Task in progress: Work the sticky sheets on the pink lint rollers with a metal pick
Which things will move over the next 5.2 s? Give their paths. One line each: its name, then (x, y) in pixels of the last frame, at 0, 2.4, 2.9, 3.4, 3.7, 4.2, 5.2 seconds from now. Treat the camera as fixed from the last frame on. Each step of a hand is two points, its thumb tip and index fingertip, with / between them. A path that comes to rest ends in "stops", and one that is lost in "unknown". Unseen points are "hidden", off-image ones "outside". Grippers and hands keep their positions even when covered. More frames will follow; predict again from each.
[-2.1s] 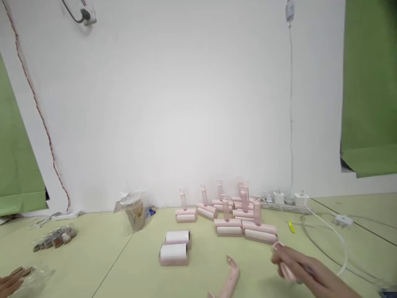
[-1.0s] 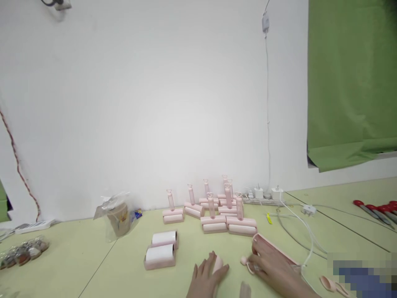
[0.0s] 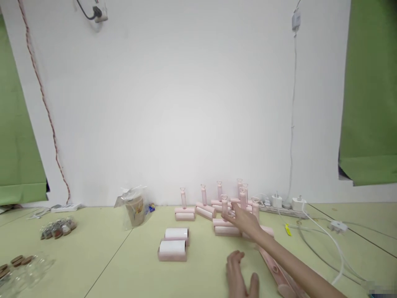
pink lint roller frame: (226, 223) outside outside outside stops
white sticky roll: (227, 230) outside outside outside outside outside (227, 247)
translucent roller handle: (225, 208) hidden hidden hidden hidden hidden outside
left hand: (251, 275)/(242, 254) outside outside (251, 293)/(237, 285) (227, 271)/(228, 282) (222, 268)/(224, 280) (239, 256)/(232, 237)

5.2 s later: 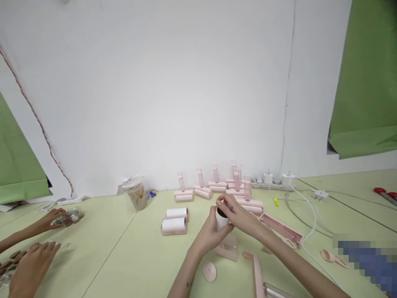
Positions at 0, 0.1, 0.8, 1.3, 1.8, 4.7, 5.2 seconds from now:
white sticky roll: (221, 220) (221, 219) (190, 221) (228, 242) (225, 242) (174, 227) (174, 227)
translucent roller cover: (227, 249) (227, 249) (210, 244) (228, 256) (226, 256) (174, 234) (174, 234)
metal pick: hidden hidden (221, 245) (269, 232) (274, 245) hidden hidden
translucent roller handle: (277, 291) (277, 291) (277, 291) (277, 291) (277, 291) (230, 288) hidden
left hand: (231, 226)/(226, 212) (229, 225)/(224, 211) (194, 223)/(190, 212) (231, 252)/(234, 232) (224, 249)/(231, 229) unknown
right hand: (219, 200)/(219, 207) (222, 197)/(217, 201) (220, 251)/(214, 240) (255, 229)/(255, 235) (261, 244)/(257, 247) outside (229, 283)/(221, 278)

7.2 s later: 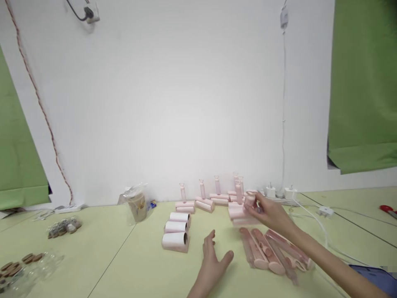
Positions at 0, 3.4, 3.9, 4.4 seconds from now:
pink lint roller frame: (246, 215) outside outside outside
white sticky roll: (246, 222) outside (250, 278) (214, 267)
round pink end cap: hidden hidden (251, 268) (216, 262)
left hand: (231, 254)/(216, 234) outside/(254, 289) (262, 284)/(248, 272) (221, 272)/(214, 265)

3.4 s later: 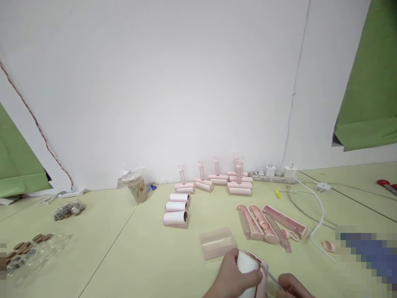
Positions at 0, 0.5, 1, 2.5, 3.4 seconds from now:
pink lint roller frame: (262, 280) (267, 272) (242, 288) stops
white sticky roll: (247, 269) (247, 250) (213, 242) (211, 245) (206, 242)
metal pick: hidden hidden hidden (240, 262) (250, 245)
round pink end cap: hidden (248, 241) (214, 237) (214, 243) (218, 244)
left hand: (260, 276)/(250, 257) (258, 255)/(245, 245) (220, 246)/(213, 240) (219, 253)/(209, 244) (211, 247)/(203, 242)

